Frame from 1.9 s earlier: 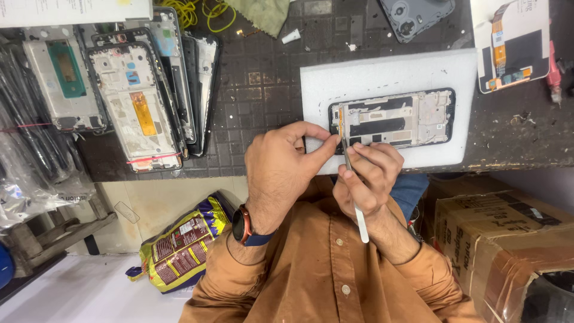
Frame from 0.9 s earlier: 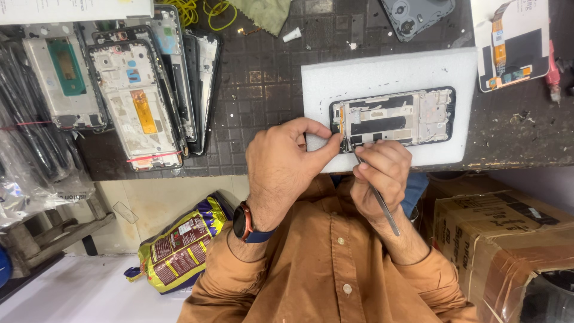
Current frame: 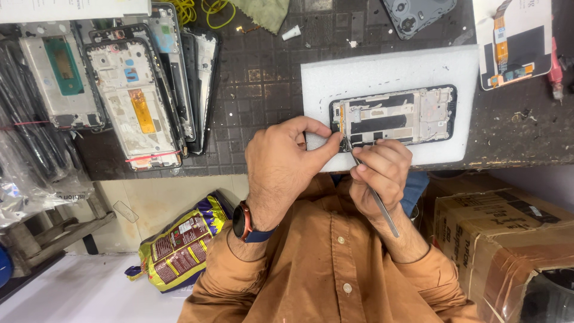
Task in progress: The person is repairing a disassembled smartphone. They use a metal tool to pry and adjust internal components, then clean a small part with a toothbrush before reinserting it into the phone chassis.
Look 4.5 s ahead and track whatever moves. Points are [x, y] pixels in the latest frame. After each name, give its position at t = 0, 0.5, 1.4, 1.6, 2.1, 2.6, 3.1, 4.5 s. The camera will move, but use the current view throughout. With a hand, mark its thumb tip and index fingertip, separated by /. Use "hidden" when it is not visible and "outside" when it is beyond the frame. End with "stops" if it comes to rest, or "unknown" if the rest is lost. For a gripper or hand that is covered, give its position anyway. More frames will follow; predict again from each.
metal tweezers: [372, 188] [364, 194] [389, 184] [389, 189] [384, 191] [380, 190] [377, 190] [391, 177]
right hand: [350, 166]/[364, 169] [351, 160]/[354, 169] [362, 154]/[372, 156] [361, 161]/[373, 166] [353, 162]/[368, 166] [356, 159]/[366, 165] [353, 159]/[365, 165] [359, 147]/[371, 152]

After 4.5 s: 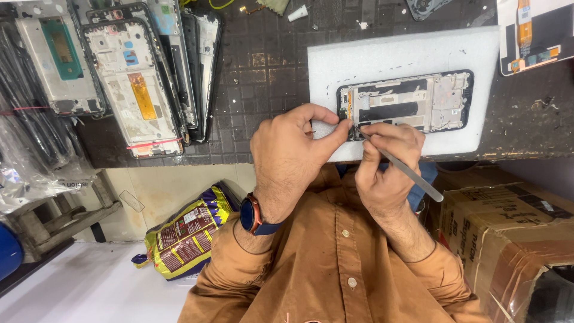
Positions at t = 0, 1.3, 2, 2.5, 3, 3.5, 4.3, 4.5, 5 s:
metal tweezers: [400, 165] [377, 180] [446, 157] [522, 128] outside stops
orange flex cable: hidden hidden hidden hidden [313, 193] [359, 197] [393, 231] [417, 188] [395, 136]
left hand: [349, 124]/[331, 122] [347, 124]/[333, 123] [348, 123]/[332, 123] [346, 124]/[331, 125] [305, 123]/[321, 112] [315, 155]/[344, 159] [349, 200]/[376, 146] [375, 194]/[380, 147] [334, 147]/[337, 136]
right hand: [367, 135]/[379, 140] [353, 143]/[365, 148] [393, 133]/[399, 132] outside [525, 152]/[545, 149] [414, 245]/[419, 241] [370, 237]/[388, 206] [392, 190]/[397, 181] [385, 132]/[393, 125]

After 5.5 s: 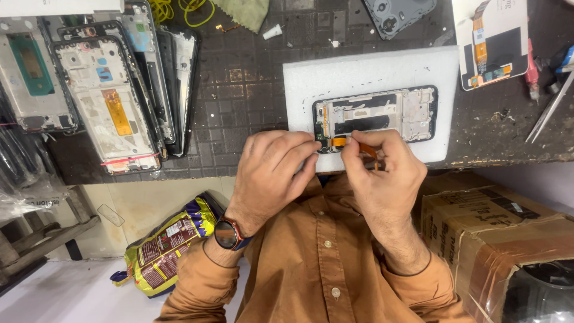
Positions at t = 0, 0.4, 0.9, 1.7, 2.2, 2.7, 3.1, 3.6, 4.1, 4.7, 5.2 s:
orange flex cable: [365, 148] [363, 148] [362, 148] [362, 148] [362, 147] [367, 143] [366, 140] [365, 136] [364, 134] [367, 134] [372, 134]
left hand: [314, 157]/[315, 145] [313, 163]/[325, 142] [316, 166]/[324, 141] [313, 169]/[325, 145] [313, 169]/[326, 142] [314, 168]/[327, 142] [317, 167]/[327, 140] [309, 168]/[326, 143] [312, 170]/[327, 142] [332, 168]/[354, 138] [337, 166]/[355, 135]
right hand: [351, 139]/[359, 136] [349, 138]/[358, 136] [347, 139]/[356, 137] [349, 139]/[358, 137] [347, 137]/[356, 135] [349, 138]/[358, 131] [388, 140]/[395, 135] [407, 134]/[418, 130] [405, 126]/[417, 124] [404, 127]/[415, 125] [406, 141]/[415, 130]

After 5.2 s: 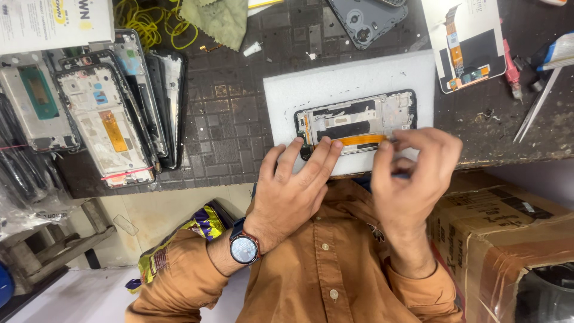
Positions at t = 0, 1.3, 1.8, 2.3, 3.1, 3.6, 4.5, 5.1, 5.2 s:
white-backed phone display panel: [464, 36] [464, 36] [464, 36] [464, 36] [464, 36] [467, 20] [469, 20] [488, 23] [485, 31]
left hand: [323, 172]/[336, 143] [310, 175]/[311, 151] [309, 179]/[312, 147] [313, 179]/[314, 154] [322, 173]/[315, 151] stops
right hand: [388, 145]/[395, 135] [337, 176]/[347, 145] [336, 176]/[347, 144] [337, 176]/[348, 146] [459, 130]/[533, 114] [441, 101]/[531, 56] [442, 101]/[503, 71] [489, 83]/[525, 76] [510, 84]/[542, 73]

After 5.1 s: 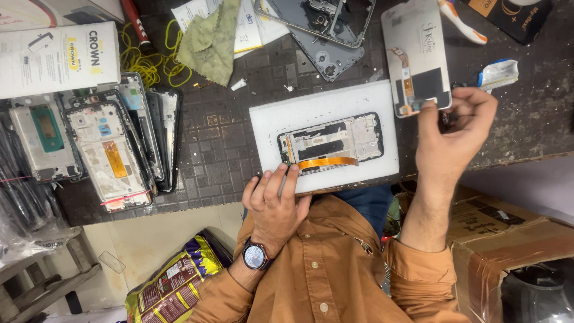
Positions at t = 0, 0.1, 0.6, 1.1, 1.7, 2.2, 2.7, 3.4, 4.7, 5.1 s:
white-backed phone display panel: [416, 57] [416, 63] [498, 87] [558, 89] [540, 79] stops
small black phone part: hidden hidden hidden hidden hidden hidden hidden hidden [333, 105] [308, 174]
left hand: [308, 185]/[296, 168] [307, 186]/[295, 168] [308, 188]/[295, 169] [308, 187]/[295, 168] [307, 186]/[293, 167] [305, 187]/[294, 167] [306, 188]/[294, 169] [304, 186]/[296, 170] [307, 192]/[290, 168] [304, 199]/[279, 168]
right hand: [431, 102]/[456, 95] [448, 101]/[469, 92] [558, 123]/[559, 112] [569, 133]/[565, 124] [522, 129]/[548, 111] [429, 144]/[440, 138] [416, 142]/[429, 136] [326, 11]/outside [343, 91]/[349, 74] [314, 174]/[313, 150]

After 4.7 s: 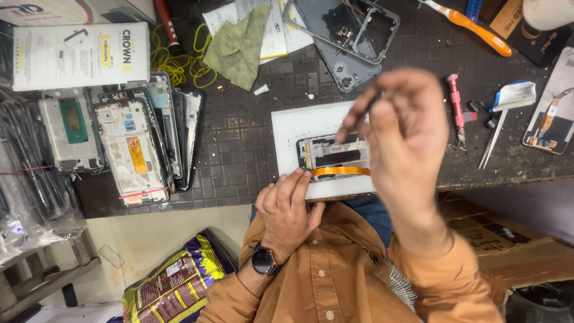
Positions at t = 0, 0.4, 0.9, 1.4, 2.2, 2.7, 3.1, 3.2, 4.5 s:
small black phone part: [363, 115] [328, 180] [326, 194] [328, 226] [322, 231] [337, 218] [337, 203] [334, 191] [330, 197]
orange and white toothbrush: [465, 23] [465, 23] [465, 23] [465, 23] [470, 24] [522, 13] [424, 202] [375, 217] [355, 236]
left hand: [320, 198]/[307, 173] [318, 204]/[297, 172] [306, 205]/[295, 173] [324, 212]/[330, 203] [315, 207]/[320, 196] [329, 207]/[335, 186] [329, 197]/[326, 181] [327, 190]/[324, 178] [324, 189]/[308, 156]
right hand: [374, 102]/[381, 87] [333, 181]/[334, 157] [331, 188]/[318, 174] [331, 205]/[322, 209] [482, 52]/[502, 28] [518, 23]/[528, 8] [408, 199]/[421, 189] [372, 219]/[379, 206] [354, 242]/[347, 218]

